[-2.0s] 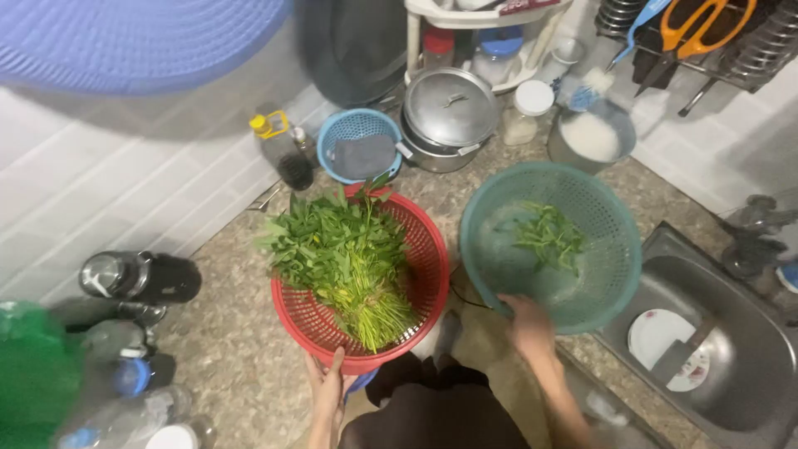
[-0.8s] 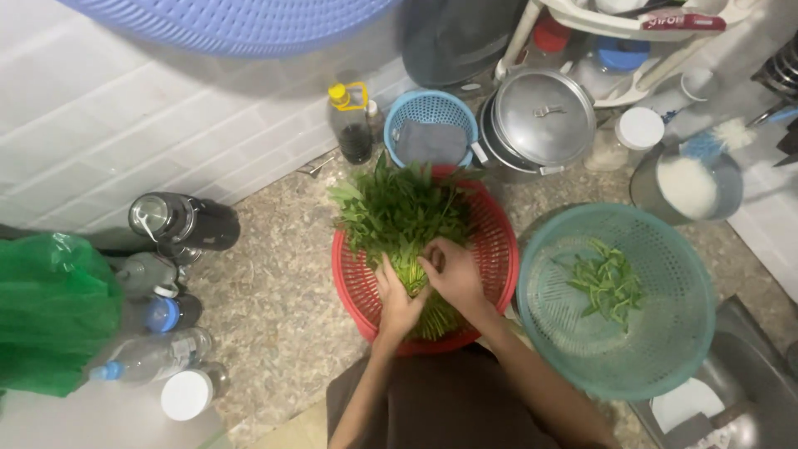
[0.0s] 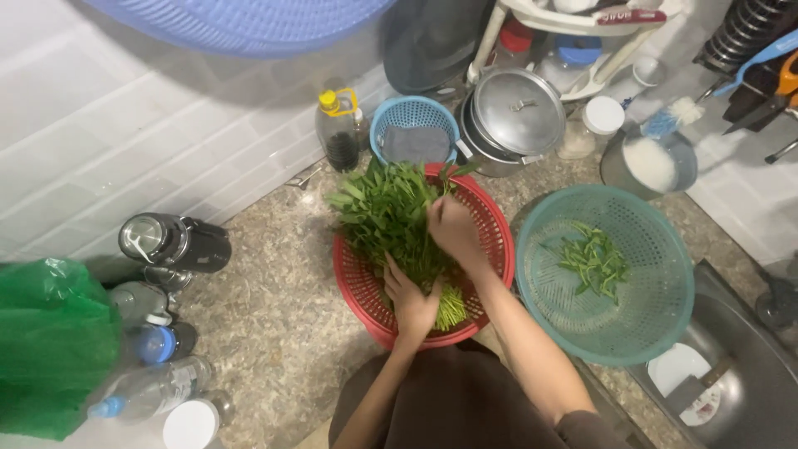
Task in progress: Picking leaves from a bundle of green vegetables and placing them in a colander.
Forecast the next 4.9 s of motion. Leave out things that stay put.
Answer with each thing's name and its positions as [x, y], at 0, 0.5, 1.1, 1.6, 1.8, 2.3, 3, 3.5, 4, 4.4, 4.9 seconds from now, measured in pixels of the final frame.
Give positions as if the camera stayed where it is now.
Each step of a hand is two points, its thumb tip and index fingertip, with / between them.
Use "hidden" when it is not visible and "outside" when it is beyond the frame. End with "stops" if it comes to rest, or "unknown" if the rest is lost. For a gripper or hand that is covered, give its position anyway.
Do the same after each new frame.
tied bundle of leafy greens: [401, 237] [411, 238] [418, 237] stops
single leafy green stem: [443, 200] [485, 145] [456, 250] [446, 254] [438, 245] [460, 256] [463, 245] [460, 242] [463, 245] [455, 259] [455, 257]
left hand: [441, 281]/[384, 255] [433, 270]/[381, 244] [455, 266]/[461, 258] [429, 244]/[433, 236] [432, 251]/[433, 241] [455, 275]/[453, 256] [451, 269]/[459, 275] [453, 263]/[466, 258] [452, 268]/[453, 257] [443, 261]/[450, 259] [435, 261]/[444, 255]
right hand: [432, 203]/[437, 208] [485, 165]/[483, 162] [479, 282]/[485, 268] [475, 285]/[473, 273] [482, 268]/[488, 231] [477, 237]/[462, 242] [467, 254]/[447, 250] [470, 254]/[449, 252] [471, 260]/[458, 255] [468, 273]/[464, 267] [479, 267]/[466, 259]

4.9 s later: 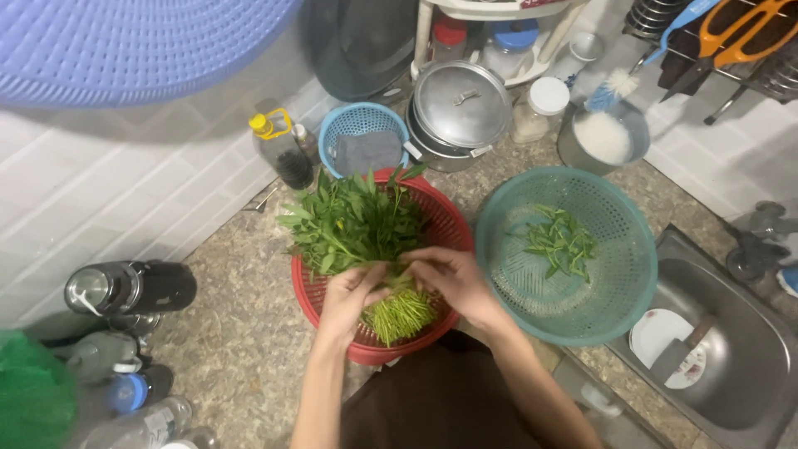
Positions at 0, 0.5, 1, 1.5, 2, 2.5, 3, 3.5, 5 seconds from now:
single leafy green stem: [393, 266] [556, 293] [607, 323] [601, 295] [568, 286] [536, 272] [515, 266] [519, 268] [609, 269]
left hand: [376, 272]/[385, 264] [497, 256]/[492, 248] [552, 273]/[538, 260] [587, 328]/[592, 315] [559, 298]/[563, 290] [522, 286]/[520, 278] [506, 281]/[509, 273] [513, 276]/[518, 269] [611, 274]/[613, 265]
right hand: [413, 274]/[401, 267] [571, 290]/[561, 283] [622, 317]/[615, 308] [613, 286]/[606, 279] [595, 280]/[582, 267] [543, 275]/[550, 277] [527, 276]/[522, 275] [529, 268]/[513, 261] [624, 277]/[628, 279]

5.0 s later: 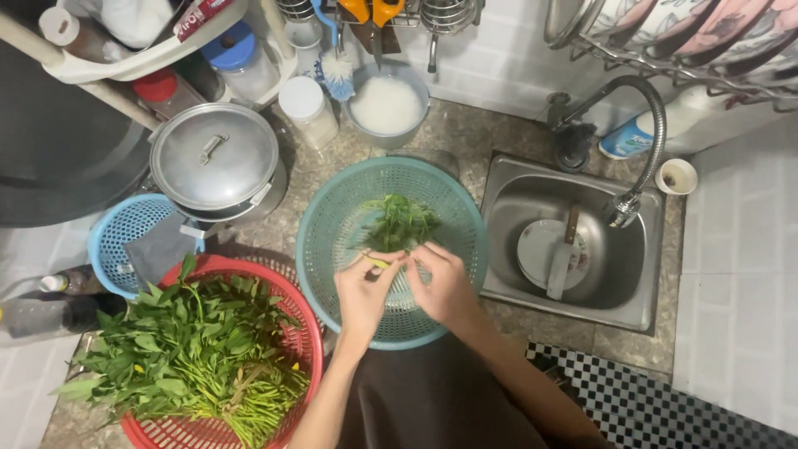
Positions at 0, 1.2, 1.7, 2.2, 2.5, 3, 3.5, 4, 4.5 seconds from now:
tied bundle of leafy greens: [196, 357] [196, 357] [196, 357] [196, 357] [196, 357] [196, 357] [196, 357] [196, 357] [185, 389]
single leafy green stem: [394, 261] [418, 257] [344, 299] [222, 428] hidden hidden hidden hidden hidden
left hand: [399, 262]/[398, 253] [357, 245]/[354, 237] [352, 315]/[342, 303] [235, 436]/[231, 433] outside [247, 409]/[228, 421] [248, 405]/[231, 412] [220, 402]/[224, 397] [150, 439]/[156, 432]
right hand: [407, 262]/[411, 262] [416, 263]/[404, 250] [345, 303]/[339, 298] [263, 371]/[255, 370] [253, 384]/[256, 380] [192, 424]/[200, 407] [211, 411]/[216, 395] [224, 398]/[225, 387] [236, 406]/[240, 379]

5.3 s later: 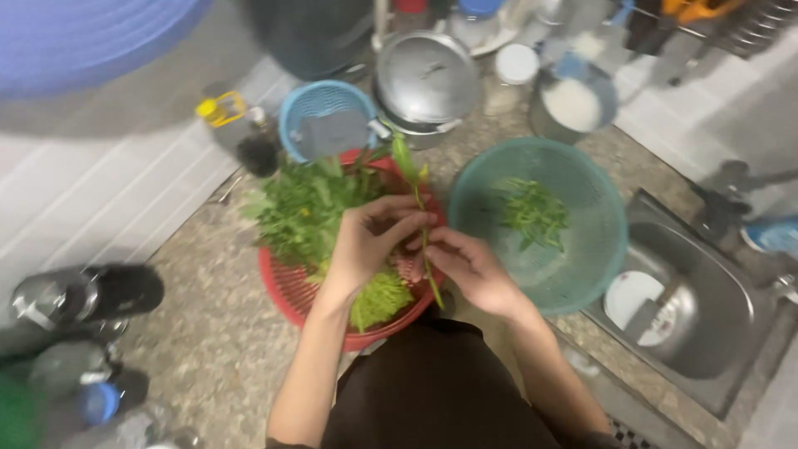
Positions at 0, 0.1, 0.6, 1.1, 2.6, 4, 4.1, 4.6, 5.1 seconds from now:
single leafy green stem: [420, 215] [450, 218] [550, 221] [591, 237] [555, 297] [573, 232] [565, 237] [576, 238] [580, 233]
left hand: [416, 218]/[422, 199] [446, 220]/[459, 219] [550, 240]/[562, 235] [582, 251]/[591, 264] [501, 229]/[489, 217] [560, 257]/[566, 247] [559, 261]/[564, 253] [565, 257]/[572, 253] [583, 241]/[584, 230]
right hand: [432, 252]/[414, 248] [453, 253]/[441, 246] [584, 251]/[584, 233] [611, 246]/[605, 237] [584, 250]/[580, 216] [582, 250]/[571, 240] [576, 254]/[572, 237] [585, 249]/[574, 240] [591, 250]/[590, 240]

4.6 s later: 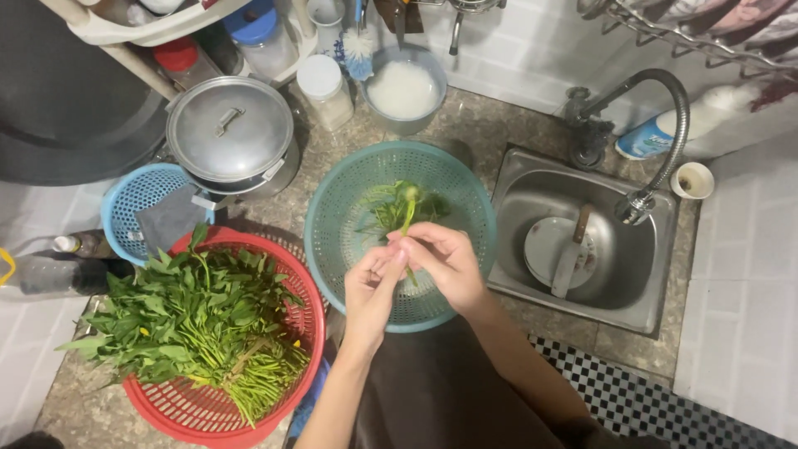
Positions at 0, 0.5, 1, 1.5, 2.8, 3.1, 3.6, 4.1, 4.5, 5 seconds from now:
single leafy green stem: [404, 233] [389, 236] [380, 231] [384, 225] [424, 246] [383, 252] [195, 389] hidden hidden hidden
left hand: [400, 258]/[406, 249] [391, 246]/[388, 234] [364, 226]/[366, 217] [388, 238]/[382, 221] [367, 241]/[367, 234] [378, 283]/[393, 272] [213, 407]/[210, 399] outside/[183, 443] [216, 384]/[200, 389] [228, 367]/[191, 384]
right hand: [409, 245]/[397, 239] [401, 251]/[397, 241] [402, 254]/[397, 243] [404, 251]/[399, 240] [426, 238]/[416, 230] [390, 246]/[382, 231] [294, 330]/[304, 327] [219, 375]/[212, 366] [214, 352]/[218, 342] [224, 333]/[231, 324]

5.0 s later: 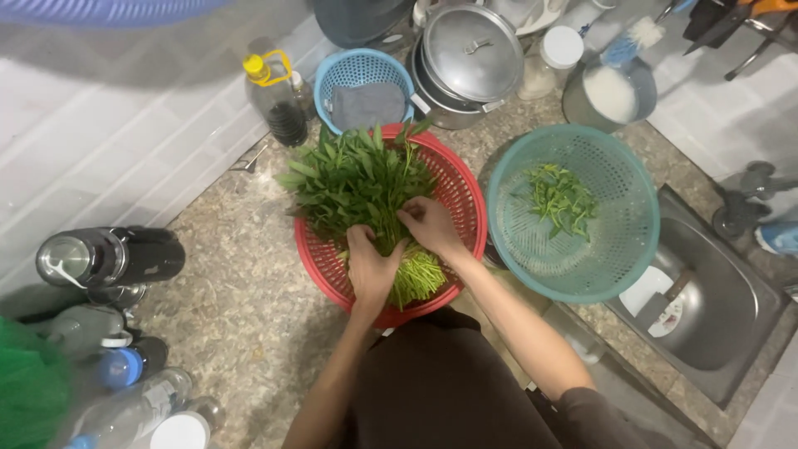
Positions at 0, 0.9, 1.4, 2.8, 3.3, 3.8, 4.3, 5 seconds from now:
long curved leafy green stem: hidden hidden hidden [459, 43] [465, 182] [565, 224] [668, 234] [658, 220]
left hand: [406, 240]/[371, 234] [394, 237]/[384, 229] [371, 248]/[365, 242] [408, 248]/[335, 222] [472, 209]/[474, 183] [564, 241]/[567, 232] [648, 248]/[657, 248] [654, 233]/[657, 224]
right hand: [400, 213]/[404, 209] [410, 237]/[410, 224] [412, 189]/[413, 182] [448, 73]/[445, 67] [483, 208]/[476, 190] [557, 263]/[558, 251] [690, 245]/[674, 231] [659, 249]/[653, 247]

